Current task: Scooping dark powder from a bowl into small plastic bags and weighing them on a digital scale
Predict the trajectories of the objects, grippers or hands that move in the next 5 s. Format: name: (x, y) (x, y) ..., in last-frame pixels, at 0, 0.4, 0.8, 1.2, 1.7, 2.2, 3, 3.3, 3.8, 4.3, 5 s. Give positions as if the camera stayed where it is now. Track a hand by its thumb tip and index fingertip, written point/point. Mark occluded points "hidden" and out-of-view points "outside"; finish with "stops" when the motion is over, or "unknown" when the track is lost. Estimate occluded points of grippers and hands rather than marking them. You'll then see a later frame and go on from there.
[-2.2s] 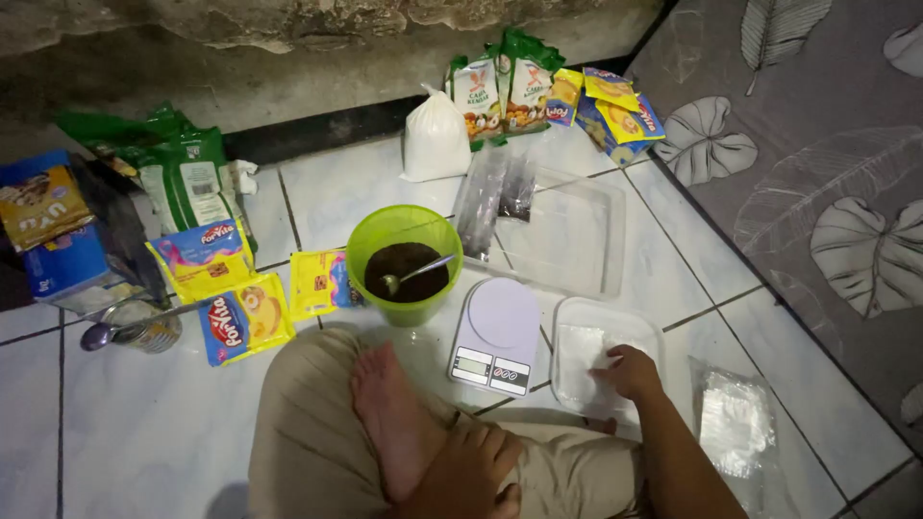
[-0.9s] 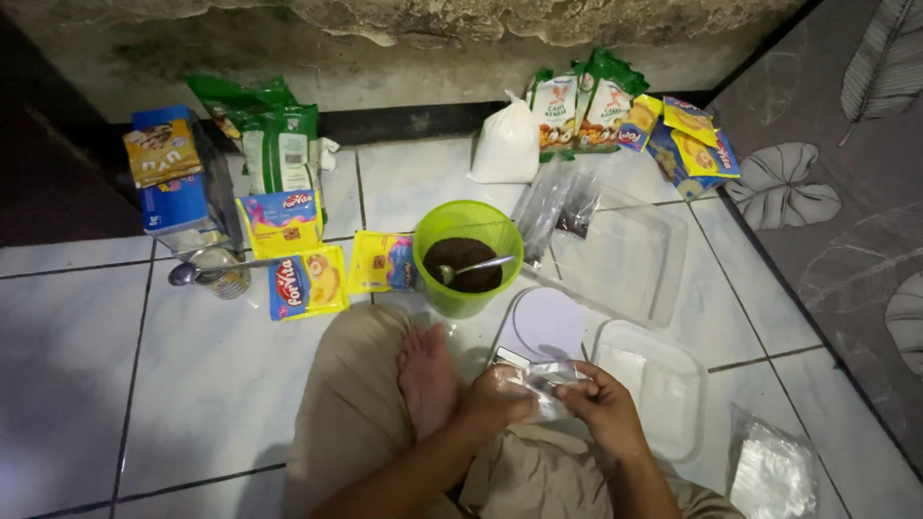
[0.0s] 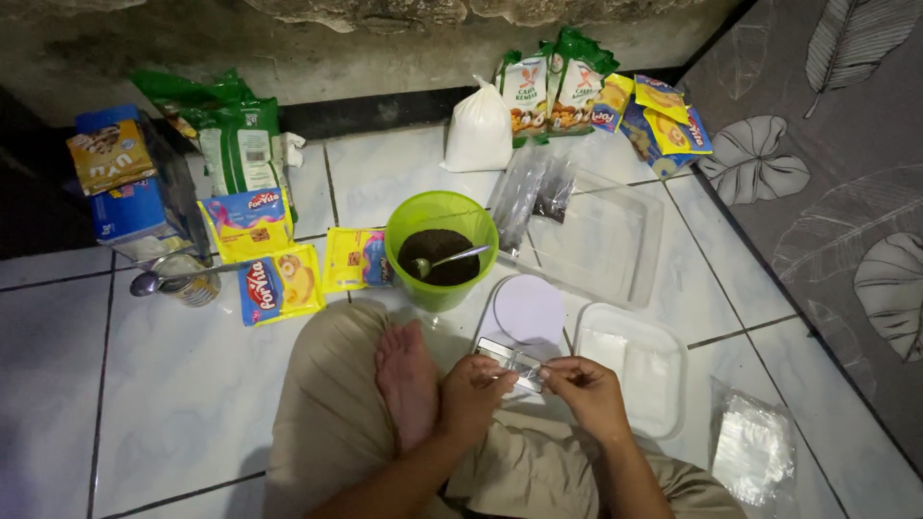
small clear plastic bag: (525, 376) (527, 384) (518, 376) (514, 367) (523, 371) (521, 367) (408, 279) (379, 266) (384, 260) (399, 269) (401, 247)
left hand: (514, 377)/(498, 369) (524, 387)/(510, 374) (513, 379)/(490, 344) (525, 377)/(523, 366) (510, 363)/(523, 360) (506, 348)/(512, 347) (397, 272)/(398, 264) (364, 259)/(356, 251) (429, 320)/(421, 310) (442, 346)/(432, 346) (379, 249)/(382, 236)
right hand: (543, 374)/(546, 367) (538, 385)/(531, 369) (547, 372)/(535, 368) (543, 374)/(524, 371) (549, 369)/(531, 357) (538, 380)/(537, 352) (551, 331)/(548, 319) (464, 249)/(454, 240) (458, 241)/(460, 250) (435, 253)/(442, 256) (450, 246)/(459, 244)

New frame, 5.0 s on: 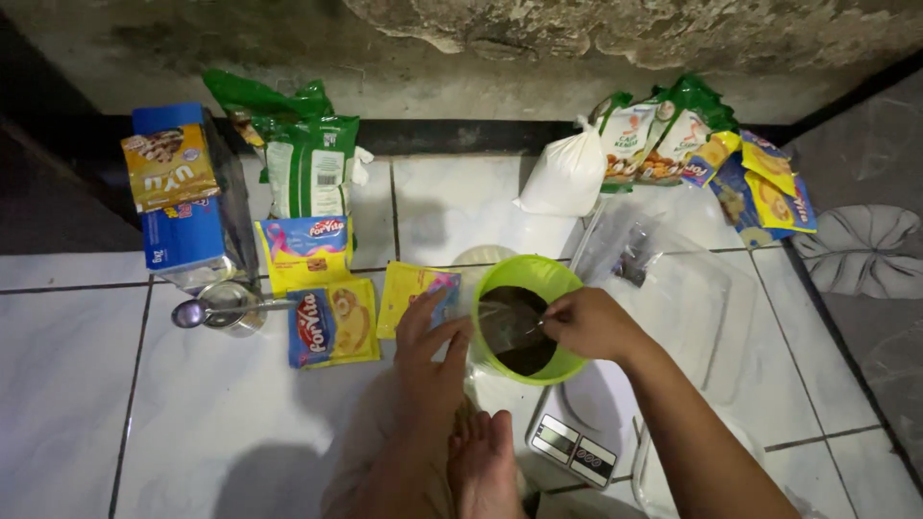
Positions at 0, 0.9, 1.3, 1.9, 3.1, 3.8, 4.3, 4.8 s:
small clear plastic bag: (490, 329) (531, 312) (526, 311) (524, 318) (505, 315) (512, 315) (522, 313) (523, 310)
metal spoon: (537, 326) (564, 303) (545, 300) (597, 288) (527, 318) (588, 308) (567, 309) (538, 300)
left hand: (464, 327)/(470, 312) (514, 300)/(515, 296) (505, 293)/(504, 286) (503, 309)/(505, 303) (483, 309)/(483, 303) (485, 310)/(489, 304) (498, 307)/(500, 303) (506, 304)/(506, 299)
right hand: (540, 326)/(544, 319) (572, 308)/(579, 309) (585, 291)/(583, 306) (627, 298)/(616, 294) (523, 322)/(526, 317) (594, 315)/(594, 310) (573, 313)/(573, 311) (553, 306)/(576, 314)

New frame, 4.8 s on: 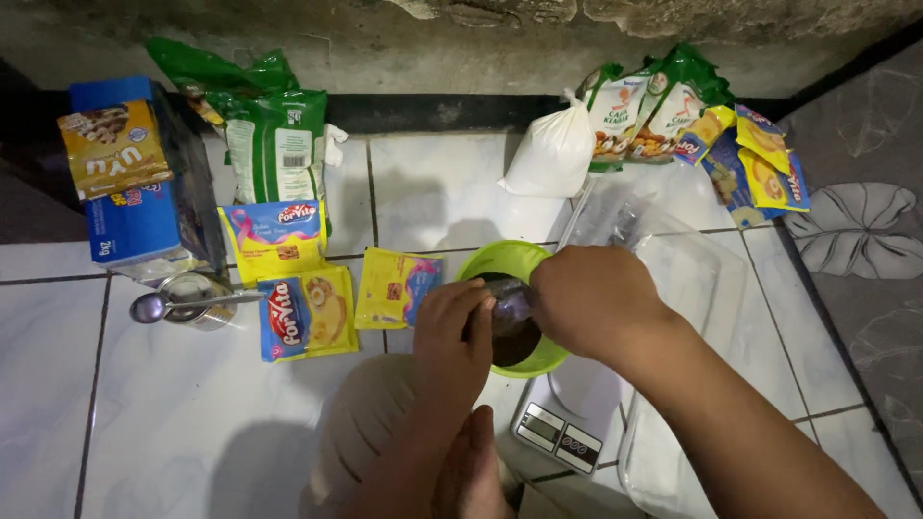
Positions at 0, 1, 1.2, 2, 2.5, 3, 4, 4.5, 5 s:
small clear plastic bag: (508, 307) (508, 324) (541, 337) (635, 473) (623, 489) (618, 497) (606, 471) (616, 478) (604, 429)
metal spoon: (526, 293) hidden hidden (510, 306) stops
left hand: (489, 301)/(490, 296) (490, 308)/(492, 305) (539, 340)/(538, 332) (593, 457)/(592, 451) (604, 490)/(611, 471) (601, 486)/(599, 478) (588, 446)/(585, 460) (597, 465)/(594, 465) (576, 431)/(582, 412)
right hand: (540, 302)/(565, 310) (520, 330)/(523, 275) (558, 341)/(553, 316) (697, 467)/(675, 454) (662, 479)/(634, 468) (654, 486)/(639, 451) (639, 460)/(628, 451) (651, 458)/(641, 445) (621, 392)/(591, 381)

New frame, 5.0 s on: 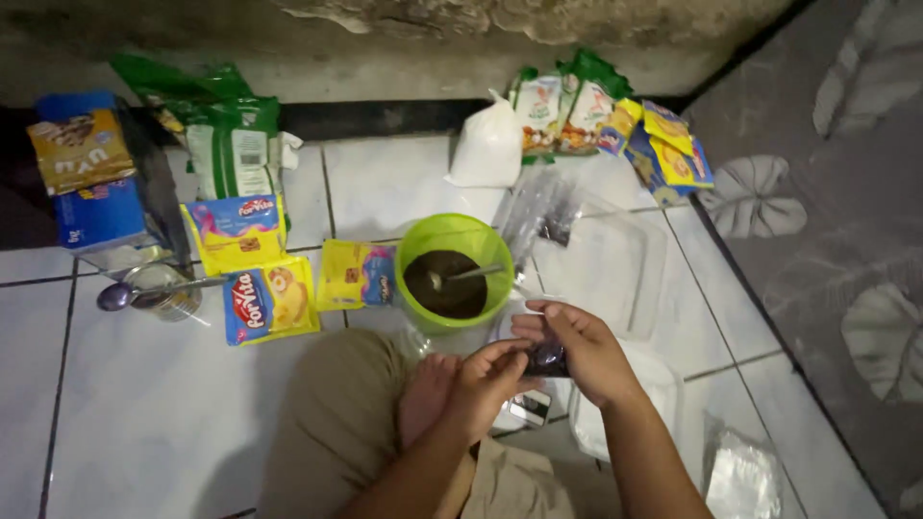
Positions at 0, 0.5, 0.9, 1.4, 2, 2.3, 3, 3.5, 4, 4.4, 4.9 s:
small clear plastic bag: (542, 350) (496, 306) (496, 306) (493, 305) (493, 305) (494, 306) (494, 306) (514, 332) (545, 332) (542, 336) (536, 332)
left hand: (522, 358)/(528, 346) (502, 334)/(500, 325) (501, 332)/(499, 324) (500, 330)/(501, 320) (501, 330)/(502, 321) (501, 330)/(502, 319) (500, 335)/(500, 319) (496, 333)/(489, 304) (457, 375)/(454, 358) (458, 372)/(462, 354) (458, 371)/(461, 362)
right hand: (549, 309)/(527, 309) (491, 268)/(484, 286) (497, 272)/(480, 271) (492, 281)/(476, 282) (493, 279)/(477, 281) (493, 267)/(480, 275) (514, 285)/(495, 278) (557, 317)/(547, 309) (573, 325)/(562, 325) (582, 340)/(581, 332) (577, 344)/(581, 337)

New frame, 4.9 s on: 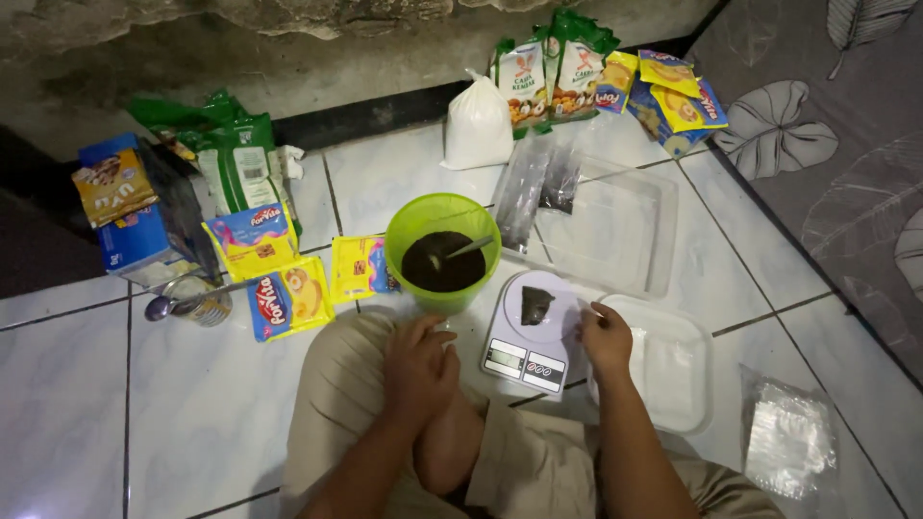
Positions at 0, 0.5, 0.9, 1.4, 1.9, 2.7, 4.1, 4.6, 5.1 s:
small clear plastic bag: (542, 307) (542, 307) (542, 307) (543, 307) (562, 309) (481, 276) stops
left hand: (451, 349)/(453, 341) (446, 349)/(450, 343) (450, 348)/(459, 338) (443, 349)/(445, 343) (470, 367)/(478, 355) (479, 294)/(471, 281) (475, 292)/(482, 285) (474, 291)/(481, 283) (465, 293)/(468, 280)
right hand: (584, 314)/(590, 306) (591, 308)/(592, 312) (589, 308)/(590, 314) (566, 316)/(566, 315) (573, 313)/(570, 308) (471, 254)/(457, 248) (470, 238)/(461, 244) (472, 241)/(460, 242) (488, 265)/(475, 251)

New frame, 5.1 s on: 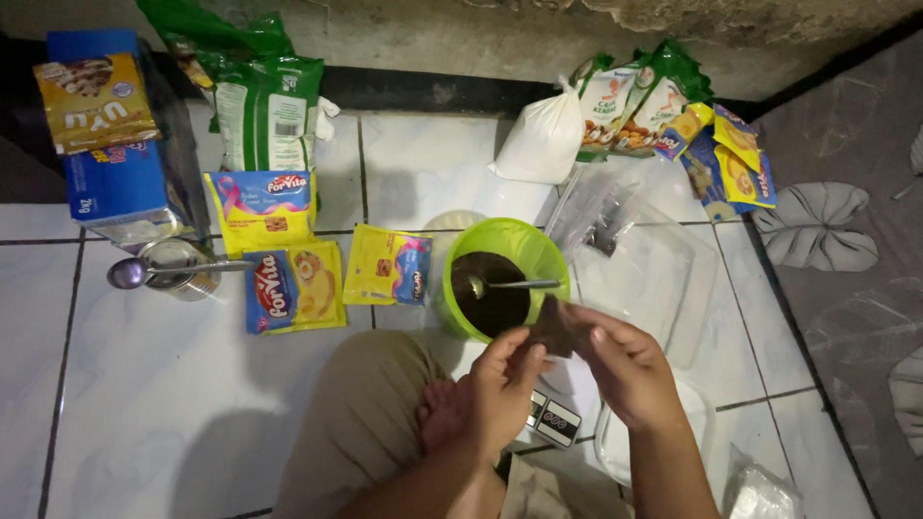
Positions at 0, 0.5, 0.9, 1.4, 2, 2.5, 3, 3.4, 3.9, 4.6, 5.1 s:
small clear plastic bag: (555, 329) (581, 372) (602, 371) (578, 359) (580, 361) (580, 361) (580, 361) (579, 360) (614, 408) (555, 328) (553, 320)
left hand: (540, 349)/(539, 331) (551, 364)/(555, 342) (526, 422)/(524, 392) (516, 423)/(517, 398) (516, 423)/(520, 418) (513, 423)/(518, 418) (507, 424)/(513, 424) (510, 420)/(514, 418) (585, 425)/(574, 375) (550, 346)/(555, 338) (550, 342)/(558, 333)
right hand: (592, 336)/(574, 312) (635, 370)/(623, 361) (639, 364)/(626, 362) (636, 380)/(631, 366) (635, 385)/(630, 376) (629, 381)/(624, 374) (618, 376)/(619, 372) (605, 375)/(605, 371) (651, 402)/(658, 409) (560, 296)/(541, 294) (558, 292)/(533, 286)

